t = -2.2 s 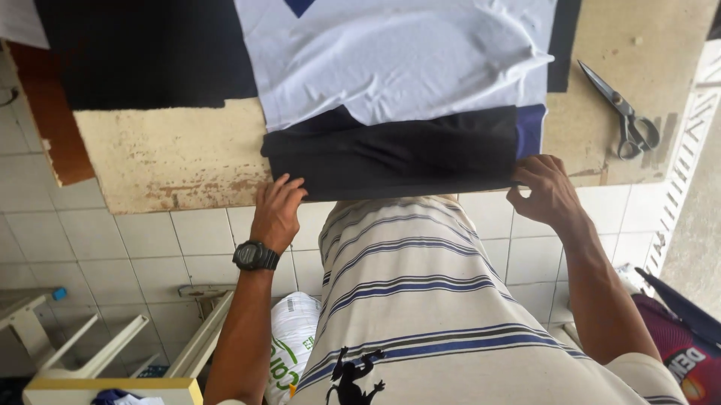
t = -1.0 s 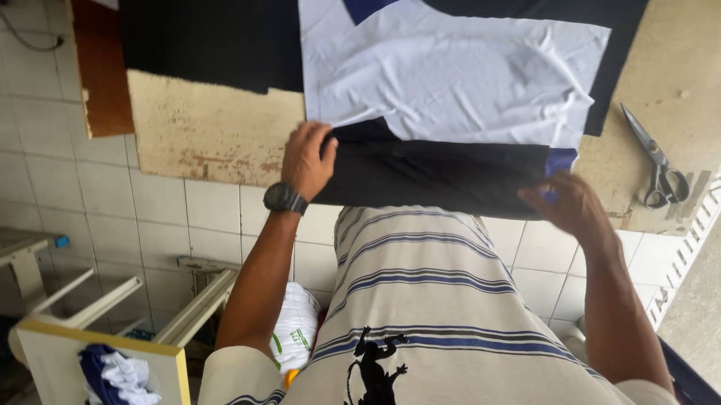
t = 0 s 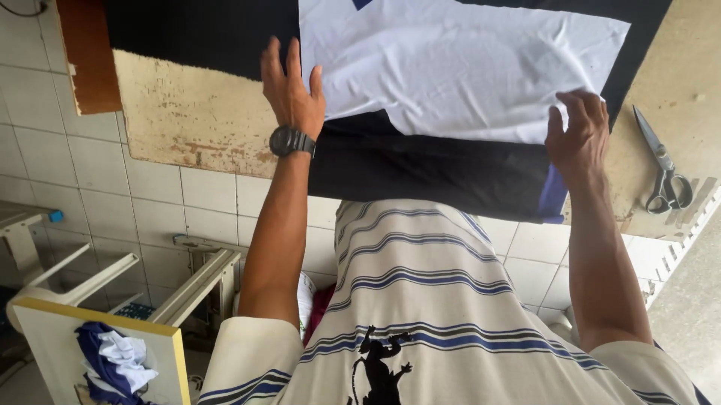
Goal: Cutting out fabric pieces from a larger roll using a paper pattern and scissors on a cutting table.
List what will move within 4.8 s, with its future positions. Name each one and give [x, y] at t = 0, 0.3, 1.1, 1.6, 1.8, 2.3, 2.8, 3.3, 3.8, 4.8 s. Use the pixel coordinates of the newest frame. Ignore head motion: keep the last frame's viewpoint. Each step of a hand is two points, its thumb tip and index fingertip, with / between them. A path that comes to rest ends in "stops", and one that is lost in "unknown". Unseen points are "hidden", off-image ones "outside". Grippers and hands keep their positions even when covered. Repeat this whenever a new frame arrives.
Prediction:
white and blue jersey panel: [456, 73] [456, 73] [456, 73] [456, 73] [456, 73] [456, 73] [456, 73] [456, 73] [456, 73] [469, 39]
cut black fabric piece: [428, 171] [428, 171] [428, 171] [428, 171] [428, 171] [428, 171] [431, 144] [429, 137] [431, 153] [432, 138]
large black fabric sheet: [203, 32] [203, 32] [203, 32] outside outside outside stops
left hand: [314, 63]/[293, 41] [334, 17]/outside outside unknown
right hand: [555, 107]/[559, 94] [555, 68]/[571, 47] unknown

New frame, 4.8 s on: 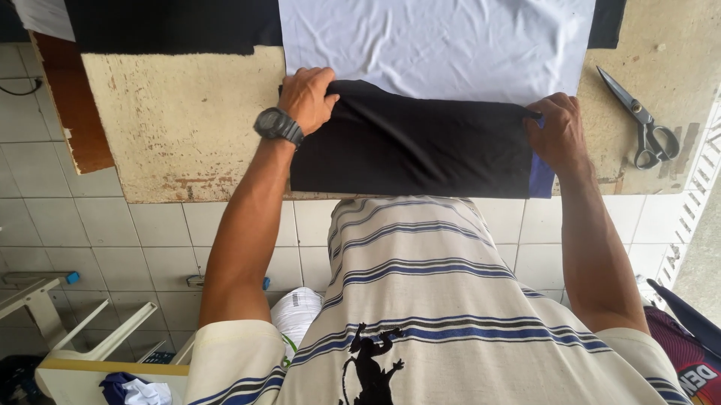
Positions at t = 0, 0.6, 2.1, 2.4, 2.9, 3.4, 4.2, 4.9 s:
white and blue jersey panel: [434, 47] [432, 65] [434, 61] [434, 61] [429, 73] [431, 106] [425, 159] [425, 159]
cut black fabric piece: [417, 146] [444, 166] [418, 61] stops
left hand: [337, 99]/[329, 89] [314, 113]/[301, 123] [295, 140]/[274, 118] [314, 37]/[307, 16] outside [318, 139]/[316, 142] [300, 60]/[282, 36] outside
right hand: [527, 122]/[526, 108] [548, 115]/[545, 110] [551, 138]/[578, 116] [561, 51]/[572, 25] outside [579, 136]/[572, 128] [548, 67]/[558, 45] unknown

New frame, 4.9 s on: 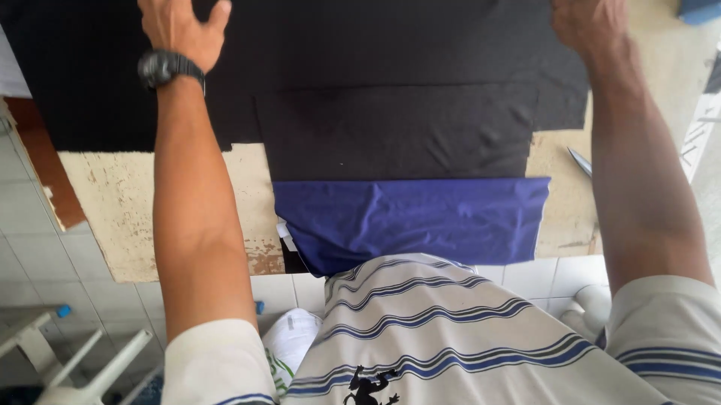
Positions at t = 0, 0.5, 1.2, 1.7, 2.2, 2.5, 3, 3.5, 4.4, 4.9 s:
white and blue jersey panel: [411, 217] [411, 217] [411, 217] [411, 217] [421, 197] [423, 194] [422, 196] [424, 204] [415, 209] [423, 212]
cut black fabric piece: [397, 133] [397, 133] [397, 133] [397, 133] [405, 109] [407, 104] [409, 104] [410, 108] [409, 112] [418, 114]
large black fabric sheet: [321, 45] [346, 54] [341, 4] [361, 137] stops

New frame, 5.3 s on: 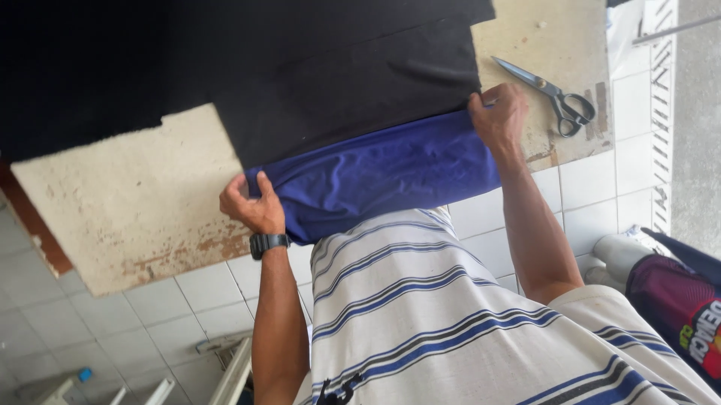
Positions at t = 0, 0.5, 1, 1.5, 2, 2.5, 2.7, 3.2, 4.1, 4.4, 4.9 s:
cut black fabric piece: [355, 90] [360, 94] [355, 98] [351, 103] [348, 90] [354, 95] [352, 93] [367, 99] [376, 98] [376, 97] [369, 96]
left hand: [260, 173]/[244, 175] [259, 116]/[249, 108] [229, 99]/[225, 93] [224, 101]/[215, 99] [211, 89]/[203, 86] [212, 110]/[205, 104] [205, 109]/[199, 102] [213, 147]/[212, 145] [240, 169]/[240, 169] [239, 166]/[239, 166] [228, 162]/[227, 162]
right hand: [474, 96]/[485, 99] [444, 63]/[441, 57] [449, 31]/[448, 31] [458, 36]/[456, 28] [459, 20]/[462, 12] [473, 35]/[474, 23] [480, 33]/[481, 18] [495, 75]/[488, 61] [452, 38]/[448, 32] [458, 40]/[454, 35] [474, 39]/[469, 26]

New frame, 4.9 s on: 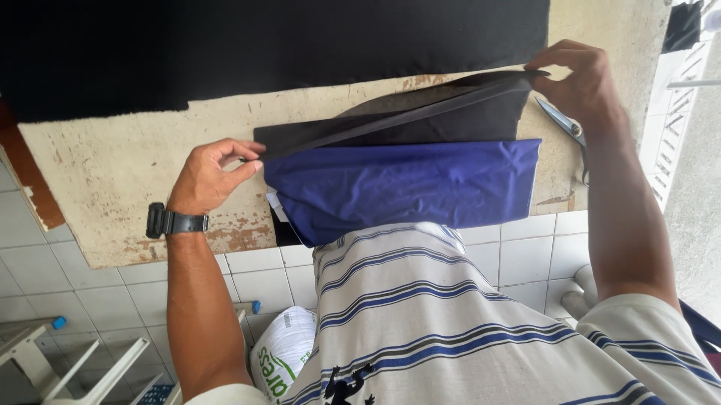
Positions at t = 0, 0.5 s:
cut black fabric piece: [411, 115] [390, 120]
left hand: [259, 164]/[258, 164] [230, 122]/[229, 118]
right hand: [529, 78]/[529, 64] [550, 87]/[557, 76]

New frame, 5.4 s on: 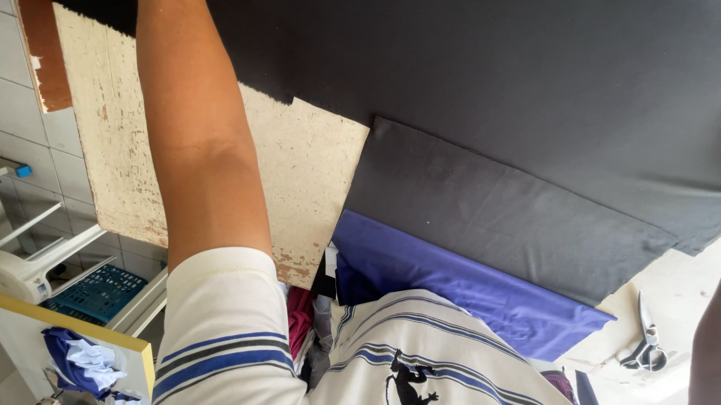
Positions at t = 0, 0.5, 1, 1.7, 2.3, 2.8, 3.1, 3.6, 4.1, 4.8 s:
white and blue jersey panel: [462, 279] [462, 279] [462, 279] [462, 279] [462, 279] [463, 257] [465, 260] [471, 261] [486, 243] [494, 250]
large black fabric sheet: [451, 68] [470, 63] [504, 55] stops

